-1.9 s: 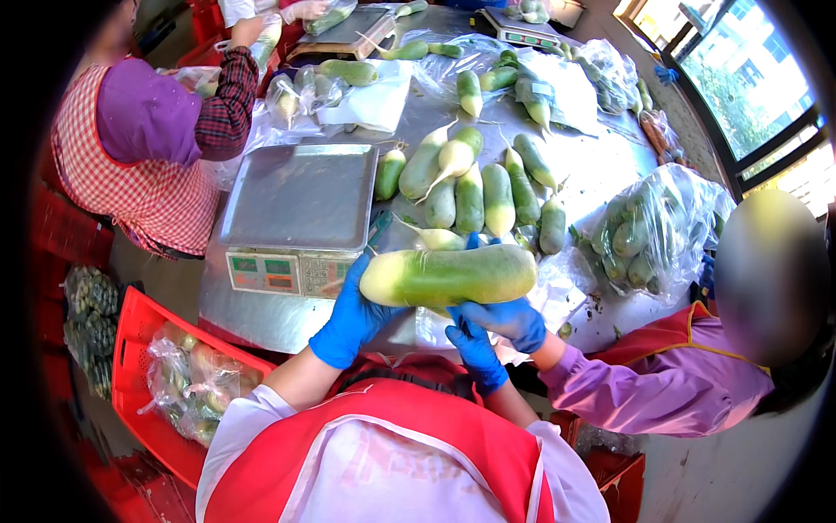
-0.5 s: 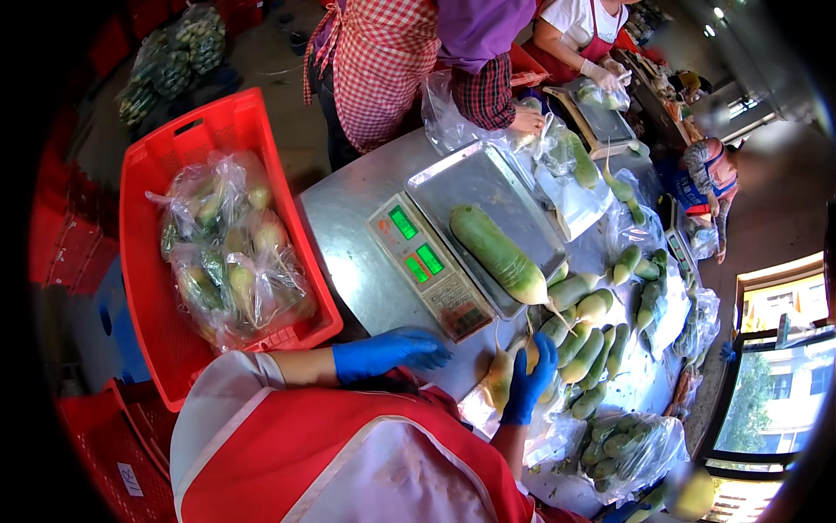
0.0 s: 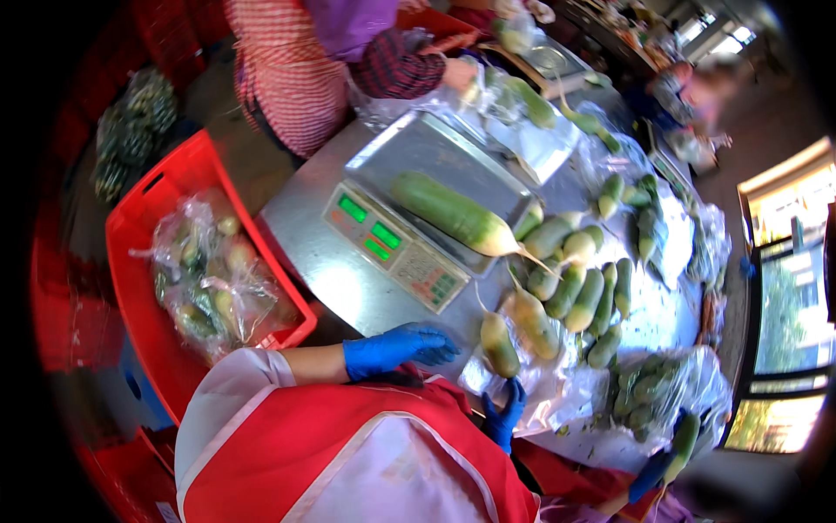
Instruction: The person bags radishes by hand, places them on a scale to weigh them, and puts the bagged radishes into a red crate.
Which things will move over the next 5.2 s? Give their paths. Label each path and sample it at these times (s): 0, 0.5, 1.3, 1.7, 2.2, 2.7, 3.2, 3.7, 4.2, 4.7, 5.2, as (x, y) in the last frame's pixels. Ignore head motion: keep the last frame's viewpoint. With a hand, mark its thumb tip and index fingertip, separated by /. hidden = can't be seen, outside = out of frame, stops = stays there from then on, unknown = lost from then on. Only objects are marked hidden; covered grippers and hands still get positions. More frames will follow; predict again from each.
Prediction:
large green and white radish: (452, 214) (452, 214) (460, 293) (494, 312) (496, 320) (493, 326) (475, 322) (431, 354) (379, 311) (366, 311) (370, 314)
left hand: (443, 340)/(455, 350) (445, 341)/(457, 349) (440, 270)/(461, 274) (478, 268)/(499, 273) (473, 273)/(489, 277) (463, 270)/(482, 281) (412, 252)/(450, 262) (386, 320)/(402, 317) (357, 335)/(390, 315) (344, 334)/(373, 313) (348, 333)/(384, 316)
right hand: (491, 392)/(511, 381) (493, 275)/(517, 241) (506, 323)/(464, 327) (536, 343)/(485, 353) (519, 401)/(539, 382) (537, 404)/(517, 406) (538, 392)/(525, 384) (536, 365)/(511, 373) (494, 307)/(483, 300) (481, 281)/(486, 263) (494, 286)/(487, 276)

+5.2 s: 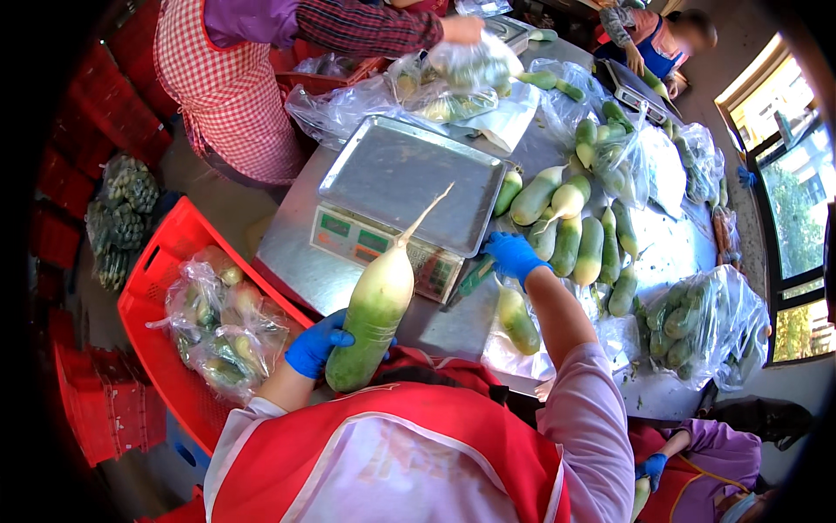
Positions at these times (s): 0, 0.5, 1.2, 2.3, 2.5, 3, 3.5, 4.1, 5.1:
large green and white radish: (371, 318) (377, 321) (385, 317) (426, 316) (426, 318) (429, 329) (445, 358) (425, 317) (438, 205)
small green-handled knife: (470, 281) (478, 270) (479, 266) (536, 308) (524, 312) (495, 292) (525, 322) (463, 281) (463, 281)
left hand: (353, 340)/(387, 317) (361, 345)/(392, 321) (369, 339)/(398, 320) (423, 343)/(434, 304) (424, 349)/(433, 303) (432, 364)/(434, 309) (422, 398)/(446, 334) (425, 350)/(432, 295) (399, 313)/(413, 306)
right hand: (495, 262)/(486, 254) (502, 264)/(492, 255) (498, 260)/(499, 255) (517, 323)/(510, 308) (511, 319)/(513, 306) (507, 316)/(510, 301) (523, 327)/(526, 321) (473, 305)/(473, 282) (438, 224)/(447, 180)

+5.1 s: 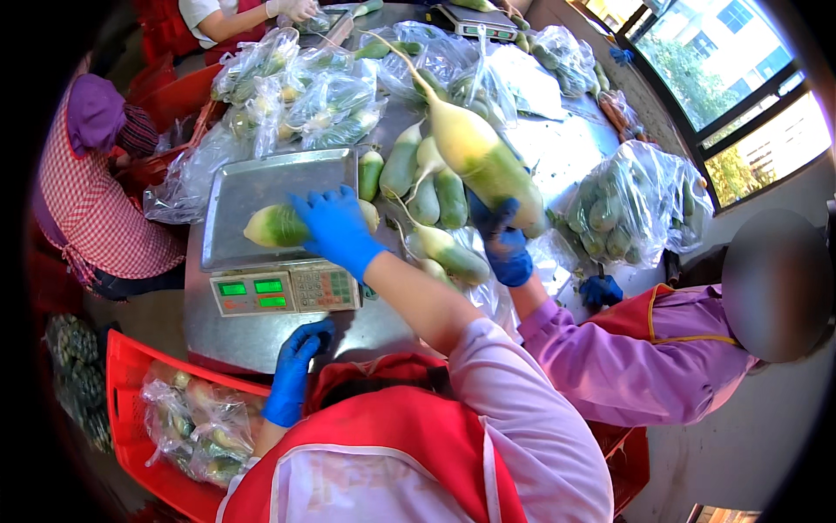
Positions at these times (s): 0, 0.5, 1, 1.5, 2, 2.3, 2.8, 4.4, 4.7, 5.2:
large green and white radish: (303, 224) (290, 259) (295, 343) (299, 341) (297, 341) (294, 342) (276, 283) (316, 169) stops
clear plastic bag: hidden hidden hidden hidden hidden hidden hidden (518, 270) (441, 271) (467, 260)
left hand: (318, 340)/(328, 327) (344, 332)/(355, 325) (358, 368)/(350, 334) (365, 366)/(361, 331) (365, 365)/(364, 333) (361, 365)/(361, 336) (338, 344)/(344, 329) (431, 335)/(440, 329) (446, 287)/(437, 251) (433, 268)/(431, 255)
right hand: (312, 241)/(299, 196) (322, 291)/(324, 249) (342, 368)/(325, 317) (342, 365)/(323, 321) (339, 363)/(322, 321) (336, 363)/(320, 321) (312, 312)/(302, 269) (545, 253)/(545, 249) (498, 289)/(487, 279) (482, 269)/(468, 258)

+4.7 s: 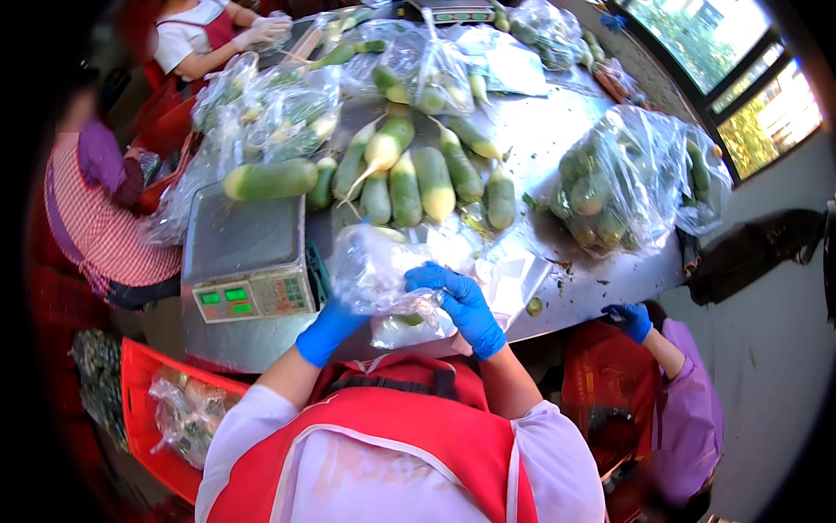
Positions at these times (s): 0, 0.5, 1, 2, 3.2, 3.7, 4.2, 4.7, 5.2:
clear plastic bag: (375, 272) (412, 258) (343, 285) (289, 324) (275, 317) (281, 290) (270, 280) (303, 247) (280, 193)
left hand: (386, 289)/(375, 251) (357, 270)/(363, 256) (287, 273)/(295, 272) (248, 348)/(251, 341) (273, 278)/(262, 253) (219, 291)/(219, 277) (220, 295)/(230, 271) (238, 249)/(251, 230) (224, 206)/(235, 188)
right hand: (437, 289)/(423, 278) (428, 267)/(414, 255) (428, 244)/(415, 239) (336, 229)/(341, 245) (290, 275)/(282, 259) (368, 274)/(360, 255) (320, 267)/(316, 246) (383, 200)/(364, 186) (341, 184)/(349, 165)

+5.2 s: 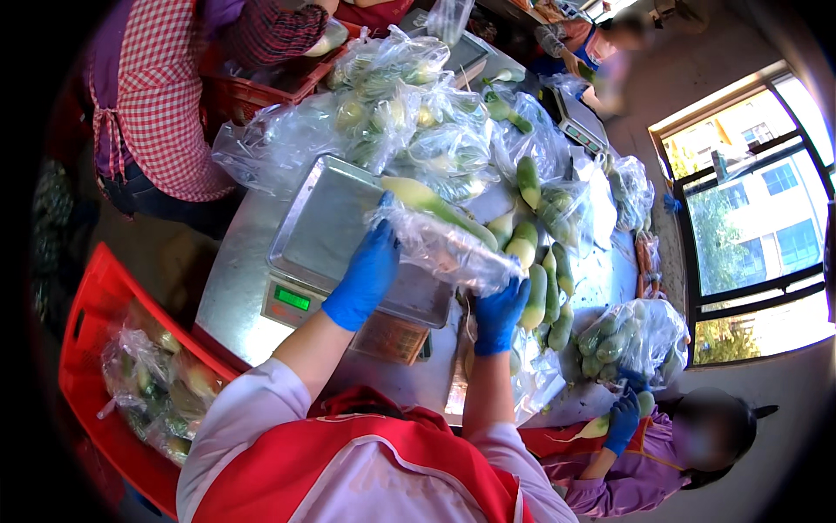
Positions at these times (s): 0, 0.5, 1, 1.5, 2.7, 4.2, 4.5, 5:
large green and white radish: (439, 213) (434, 217) (401, 265) (415, 285) hidden (440, 381) (432, 395) (433, 384)
clear plastic bag: (447, 248) (437, 215) (399, 259) (405, 264) (456, 405) (425, 383) (429, 386) (445, 391)
left hand: (388, 221)/(395, 201) (393, 166)/(392, 181) (347, 229)/(352, 224) (370, 242)/(369, 232) (486, 440)/(485, 431) (434, 388)/(432, 383) (429, 370)/(425, 378) (474, 407)/(474, 406)
right hand: (501, 278)/(506, 260) (490, 232)/(483, 225) (477, 280)/(474, 275) (474, 312)/(471, 307) (516, 416)/(525, 406) (461, 411)/(463, 404) (480, 406)/(481, 400) (491, 406)/(484, 404)

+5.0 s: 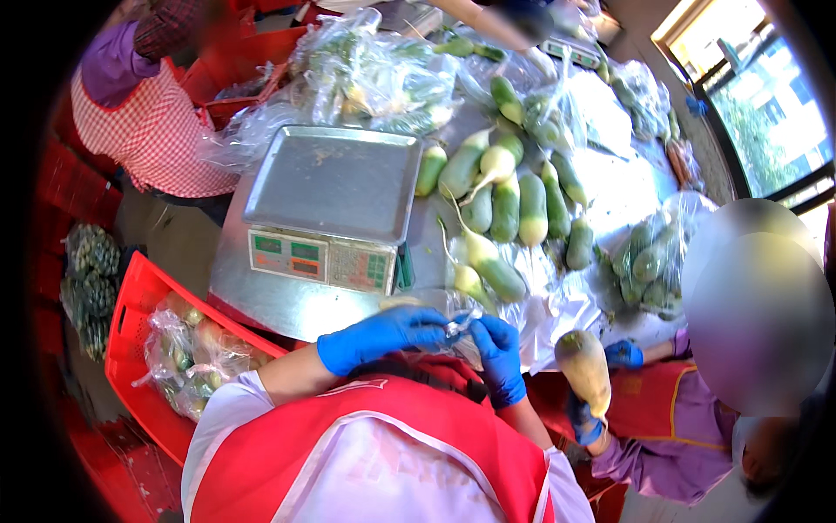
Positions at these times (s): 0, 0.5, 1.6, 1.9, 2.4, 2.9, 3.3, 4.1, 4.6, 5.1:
large green and white radish: (418, 316) (433, 331) (481, 113) stops
clear plastic bag: (441, 327) (439, 323) (486, 116) stops
pale green radish with long root: (462, 163) (462, 163) (462, 163) (465, 161) (469, 150) (369, 190) (383, 194) (351, 197) (367, 203) (367, 203)
left hand: (439, 327)/(448, 331) (397, 277)/(406, 287) (322, 301)/(329, 299) (341, 297)/(350, 297) (309, 329)/(317, 327) (349, 305)/(362, 307) (333, 317)/(346, 315) (325, 321)/(336, 323) (373, 315)/(380, 321) (438, 321)/(446, 327)
right hand: (469, 330)/(461, 328) (497, 336)/(478, 331) (471, 173)/(482, 154) (444, 199)/(451, 159) (470, 150)/(468, 134) (401, 237)/(372, 206) (439, 261)/(435, 251) (374, 232)/(376, 188) (525, 320)/(547, 306) (538, 297)/(537, 297)

